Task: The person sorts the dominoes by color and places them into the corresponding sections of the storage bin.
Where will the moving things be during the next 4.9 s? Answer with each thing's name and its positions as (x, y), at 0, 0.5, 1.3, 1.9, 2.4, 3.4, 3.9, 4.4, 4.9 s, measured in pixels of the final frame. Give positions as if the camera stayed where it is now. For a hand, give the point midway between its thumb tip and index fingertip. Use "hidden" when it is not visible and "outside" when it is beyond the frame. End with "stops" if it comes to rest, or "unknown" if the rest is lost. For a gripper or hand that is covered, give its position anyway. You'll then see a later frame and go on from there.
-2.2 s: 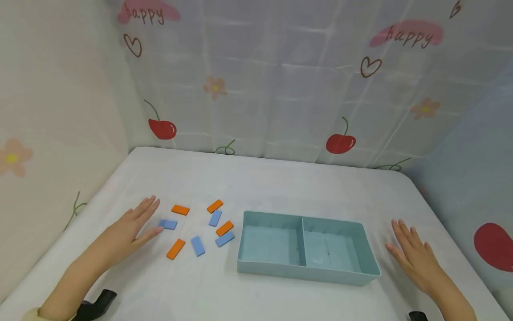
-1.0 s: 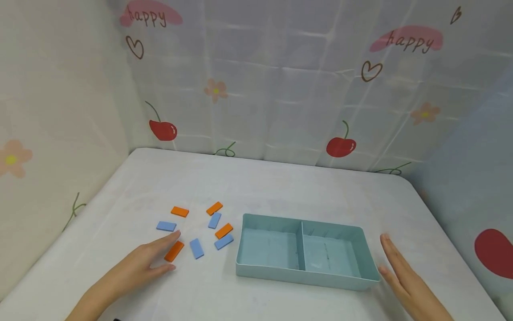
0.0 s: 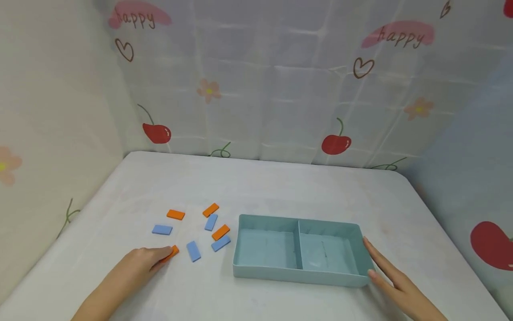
orange domino: (171, 253) (171, 251) (276, 226) (347, 260) (351, 270) hidden hidden hidden hidden
left hand: (173, 259) (172, 255) (273, 228) (344, 259) (349, 269) (352, 277) (351, 277) (355, 270) (355, 257)

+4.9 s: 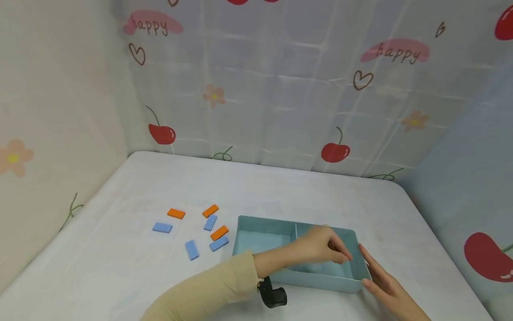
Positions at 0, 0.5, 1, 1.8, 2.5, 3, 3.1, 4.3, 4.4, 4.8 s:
orange domino: (219, 233) (219, 233) (219, 233) (221, 232) (216, 228) (217, 227) (217, 228) (217, 226) (218, 221) (233, 212)
left hand: (349, 260) (298, 221) (232, 213) (224, 231) (218, 227) (217, 228) (217, 227) (215, 225) (216, 221) (229, 212)

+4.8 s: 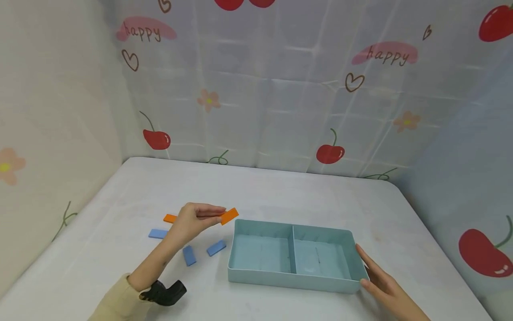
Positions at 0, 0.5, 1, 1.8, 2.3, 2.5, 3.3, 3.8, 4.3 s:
orange domino: (229, 216) (259, 214) (315, 239) (345, 265) (341, 272) (340, 272) (341, 275) stops
left hand: (225, 216) (255, 213) (310, 238) (343, 261) (339, 264) (338, 263) (340, 266) (343, 271) (346, 272)

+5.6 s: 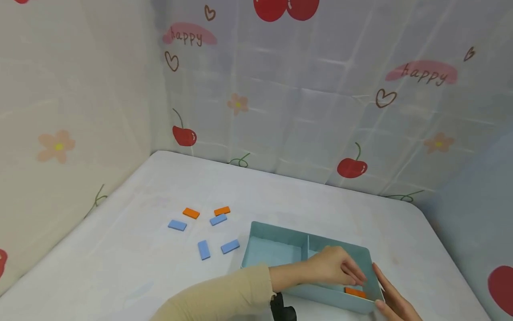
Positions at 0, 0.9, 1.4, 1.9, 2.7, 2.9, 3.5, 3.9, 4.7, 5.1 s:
orange domino: (222, 210) (222, 210) (222, 210) (222, 210) (225, 211) (225, 211) (227, 211) (239, 207) (323, 248) (351, 272)
left hand: (362, 282) (255, 198) (221, 199) (222, 207) (224, 209) (224, 209) (227, 209) (237, 204) (320, 240) (350, 265)

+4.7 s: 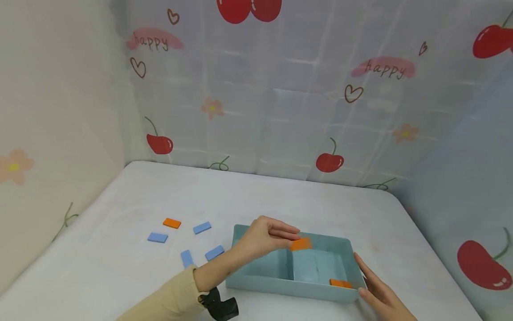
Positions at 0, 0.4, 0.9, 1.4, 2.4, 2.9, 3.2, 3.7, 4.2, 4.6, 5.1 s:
orange domino: (301, 244) (330, 265) (343, 274) (336, 273) stops
left hand: (298, 237) (329, 259) (343, 267) (336, 265) (337, 267) (338, 267) (345, 265) (343, 252) (298, 224) (230, 208) (181, 205)

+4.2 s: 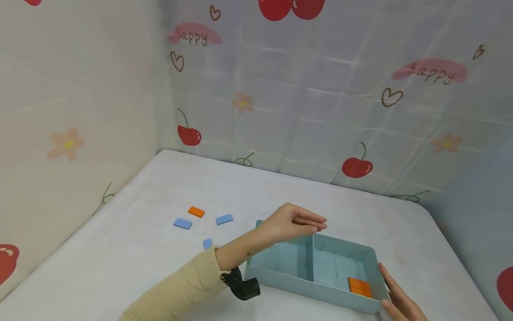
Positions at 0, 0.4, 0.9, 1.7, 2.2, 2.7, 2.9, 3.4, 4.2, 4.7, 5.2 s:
orange domino: (196, 211) (196, 211) (196, 211) (196, 211) (197, 211) (198, 210) (198, 210) (199, 213) (239, 206) (314, 239) (355, 259)
left hand: (322, 227) (254, 204) (206, 196) (196, 209) (196, 208) (194, 209) (194, 208) (195, 209) (230, 204) (306, 232) (346, 251)

